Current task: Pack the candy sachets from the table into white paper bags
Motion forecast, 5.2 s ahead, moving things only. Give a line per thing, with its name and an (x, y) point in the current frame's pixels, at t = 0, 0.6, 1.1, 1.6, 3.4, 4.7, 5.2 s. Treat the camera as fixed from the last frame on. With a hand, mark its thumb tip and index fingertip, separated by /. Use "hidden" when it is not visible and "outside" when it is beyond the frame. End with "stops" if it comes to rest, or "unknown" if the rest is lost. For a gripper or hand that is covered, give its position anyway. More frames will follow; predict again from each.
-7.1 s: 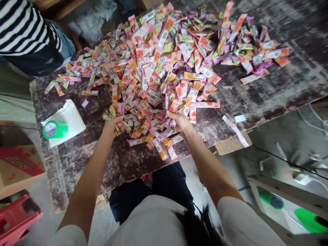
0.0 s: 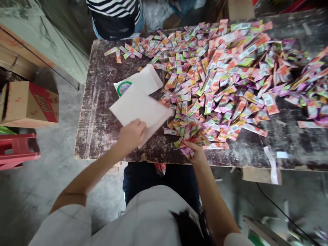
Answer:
white paper bag: (139, 113) (133, 129) (132, 139) (130, 135) (140, 140) (131, 147) (126, 151)
bunch of candy sachets: (190, 139) (155, 146) (159, 135) (157, 138) (160, 168) (151, 156) (152, 153)
left hand: (143, 128)/(142, 129) (145, 143)/(146, 144) (148, 146)/(148, 148) (152, 144)/(153, 146) (158, 163)/(155, 151) (147, 166)/(148, 171) (157, 149)/(154, 151)
right hand: (182, 142)/(184, 143) (161, 153)/(158, 143) (158, 142)/(162, 133) (156, 143)/(161, 134) (151, 177)/(153, 170) (146, 159)/(143, 147) (146, 163)/(140, 154)

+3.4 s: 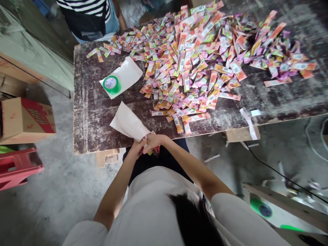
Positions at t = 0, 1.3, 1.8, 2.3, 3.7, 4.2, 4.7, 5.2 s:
white paper bag: (130, 124) (124, 133) (119, 136) (140, 119) (139, 130) (141, 129) stops
bunch of candy sachets: (151, 145) (143, 137) (143, 134) (144, 131) hidden hidden hidden hidden
left hand: (147, 139)/(146, 133) (141, 148)/(143, 152) (147, 130)/(144, 131) (147, 135)/(144, 129) (138, 118)/(141, 113) (147, 119)/(149, 114) (147, 122)/(150, 116) (152, 128)/(155, 120)
right hand: (144, 153)/(145, 148) (138, 141)/(134, 131) (140, 145)/(133, 138) (138, 129)/(136, 128) unknown

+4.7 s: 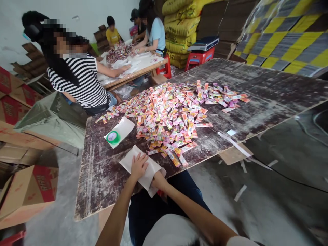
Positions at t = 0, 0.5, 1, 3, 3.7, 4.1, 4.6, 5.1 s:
white paper bag: (142, 169) (142, 169) (141, 167) (139, 163) (140, 173) (140, 118) hidden hidden
left hand: (147, 163)/(149, 157) (153, 168)/(154, 160) (153, 168)/(155, 159) (134, 174)/(131, 175) (134, 180)/(136, 178) (127, 175)/(132, 174) (127, 172)/(131, 174) (138, 139)/(139, 139)
right hand: (148, 175)/(145, 168) (161, 182)/(160, 179) (160, 177)/(159, 176) (150, 163)/(152, 162) (145, 166)/(152, 166) (142, 120)/(147, 118) (140, 134)/(140, 133) (168, 134)/(169, 135)

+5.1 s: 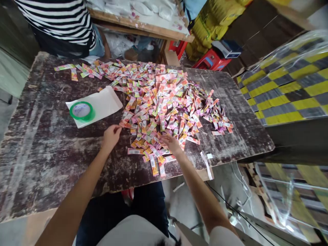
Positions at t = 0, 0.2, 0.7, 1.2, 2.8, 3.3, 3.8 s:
bunch of candy sachets: hidden hidden (108, 125) (110, 129) hidden (135, 127) (120, 126)
bunch of candy sachets: hidden hidden (162, 125) (151, 116) hidden (155, 124) (177, 125)
left hand: (120, 129)/(121, 129) (128, 119)/(125, 116) (111, 129)/(110, 127) (112, 128)/(110, 129) unknown
right hand: (159, 138)/(159, 137) (153, 131)/(148, 128) (159, 128)/(158, 125) (148, 118)/(147, 117) unknown

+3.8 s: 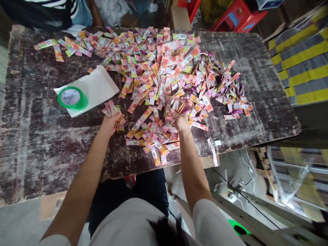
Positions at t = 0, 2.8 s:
right hand: (169, 110)/(170, 107) (179, 112)/(183, 109)

